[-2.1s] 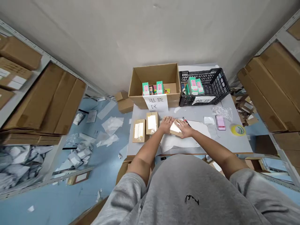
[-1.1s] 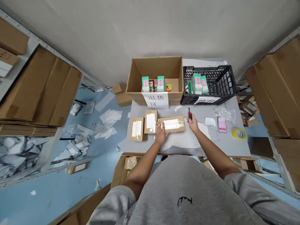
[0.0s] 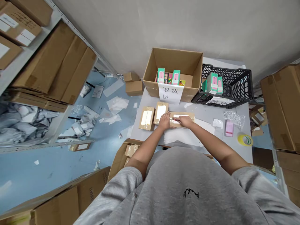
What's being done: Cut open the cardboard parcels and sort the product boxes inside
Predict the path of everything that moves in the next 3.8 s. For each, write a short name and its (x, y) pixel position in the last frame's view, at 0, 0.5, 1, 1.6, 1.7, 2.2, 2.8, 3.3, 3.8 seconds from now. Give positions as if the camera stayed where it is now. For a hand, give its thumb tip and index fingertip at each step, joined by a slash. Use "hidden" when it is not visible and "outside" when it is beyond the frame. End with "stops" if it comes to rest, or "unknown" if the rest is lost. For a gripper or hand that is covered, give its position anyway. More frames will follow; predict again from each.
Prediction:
red and black utility knife: (178, 119) (182, 119) (194, 120) (200, 120) (201, 121) (206, 122) (198, 123) (197, 126) (200, 124)
left hand: (174, 127)/(171, 112) (174, 127)/(170, 111) (178, 127)/(174, 111) (185, 127)/(181, 112) (185, 127)/(181, 112) (185, 127)/(181, 112) (189, 119)/(188, 112) (188, 119)/(188, 112) (178, 128)/(183, 114)
right hand: (176, 120)/(173, 118) (182, 121)/(178, 118) (192, 121)/(188, 118) (202, 122)/(195, 118) (203, 123)/(196, 118) (205, 124)/(201, 119) (190, 122)/(194, 118) (195, 121)/(195, 121) (196, 121)/(197, 120)

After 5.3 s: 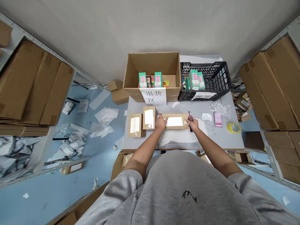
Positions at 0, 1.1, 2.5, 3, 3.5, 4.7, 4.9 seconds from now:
long taped cardboard parcel: (175, 122) (173, 122) (173, 114) (175, 116) (177, 119) (181, 118) (174, 119)
red and black utility knife: (190, 121) (189, 120) (184, 114) (187, 113) (189, 117) (194, 114) (187, 116)
left hand: (167, 117)/(161, 115) (167, 116)/(162, 120) (172, 118)/(164, 113) (173, 119)/(172, 115) unknown
right hand: (184, 118)/(187, 119) (183, 118)/(186, 117) (177, 115)/(180, 113) (184, 114)/(184, 112) (186, 119)/(188, 116) (190, 113)/(189, 115) (186, 116)/(185, 113)

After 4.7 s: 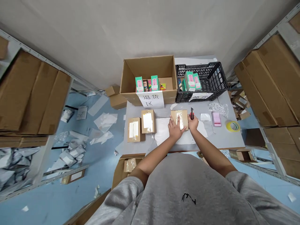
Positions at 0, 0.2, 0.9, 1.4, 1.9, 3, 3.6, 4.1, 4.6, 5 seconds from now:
long taped cardboard parcel: (179, 120) (173, 121) (174, 120) (172, 122) stops
red and black utility knife: (192, 115) (185, 117) (192, 116) (182, 121) (170, 125) (180, 119) (191, 119) (190, 123) (185, 124) (188, 121)
left hand: (185, 126)/(178, 116) (179, 124)/(170, 116) (168, 124)/(163, 115) (165, 126)/(159, 122) (166, 127)/(160, 124) stops
right hand: (188, 114)/(188, 116) (185, 117)/(183, 114) (186, 115)/(189, 115) (182, 121)/(181, 120) (170, 125)/(170, 125) (180, 122)/(179, 121) (191, 121)/(188, 121) (188, 118)/(187, 121) (185, 120)/(184, 122) (180, 121)/(186, 119)

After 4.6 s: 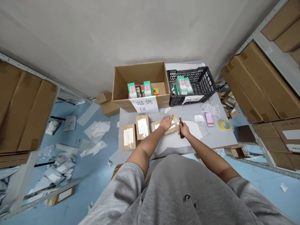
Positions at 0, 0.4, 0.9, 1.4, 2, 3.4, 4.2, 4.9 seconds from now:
left hand: (174, 123)/(173, 115) (174, 123)/(172, 115) (173, 121)/(171, 115) (174, 122)/(172, 115) (175, 121)/(172, 116) (177, 131)/(174, 125) (177, 131)/(174, 126) (177, 127)/(175, 126)

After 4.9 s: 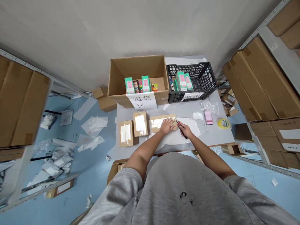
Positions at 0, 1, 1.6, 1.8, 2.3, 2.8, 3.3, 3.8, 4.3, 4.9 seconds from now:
red and black utility knife: (181, 129) (182, 131) (182, 122) (178, 124) (181, 123) (180, 125) (179, 118) (179, 130) (177, 127) (177, 127)
left hand: (175, 125)/(174, 123) (175, 123)/(174, 122) (170, 120)/(160, 115) (168, 120)/(164, 112) (165, 120)/(161, 114) (169, 126)/(165, 118) (169, 124)/(168, 117) (171, 123)/(172, 117) (172, 122)/(172, 116) (172, 121)/(172, 116)
right hand: (178, 125)/(178, 121) (179, 127)/(178, 123) (177, 124)/(180, 121) (173, 128)/(177, 126) (178, 125)/(180, 124) (174, 128)/(180, 123) (175, 122)/(179, 117) stops

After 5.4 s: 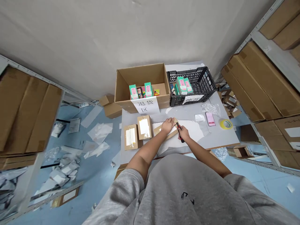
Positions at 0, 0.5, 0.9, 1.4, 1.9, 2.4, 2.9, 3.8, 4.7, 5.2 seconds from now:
long taped cardboard parcel: (166, 130) (167, 127) (167, 128) (167, 128) (166, 128) (166, 127) (166, 127) stops
red and black utility knife: (180, 132) (182, 123) (183, 125) (184, 130) (185, 133) (186, 134) (184, 132) (185, 133) (188, 133) (184, 124)
left hand: (175, 123)/(174, 118) (176, 127)/(176, 120) (180, 133)/(176, 126) (181, 131)/(176, 126) (181, 131)/(177, 127) (180, 128)/(177, 127) (179, 128)/(177, 127) (178, 128)/(177, 129) (175, 124)/(174, 124) (169, 128)/(165, 119)
right hand: (178, 128)/(178, 128) (175, 123)/(180, 121) (180, 122)/(181, 120) (182, 129)/(180, 124) (183, 130)/(180, 125) (182, 130)/(181, 126) (182, 130)/(180, 126) (182, 130)/(179, 126) (186, 130)/(185, 126) (183, 128)/(183, 120)

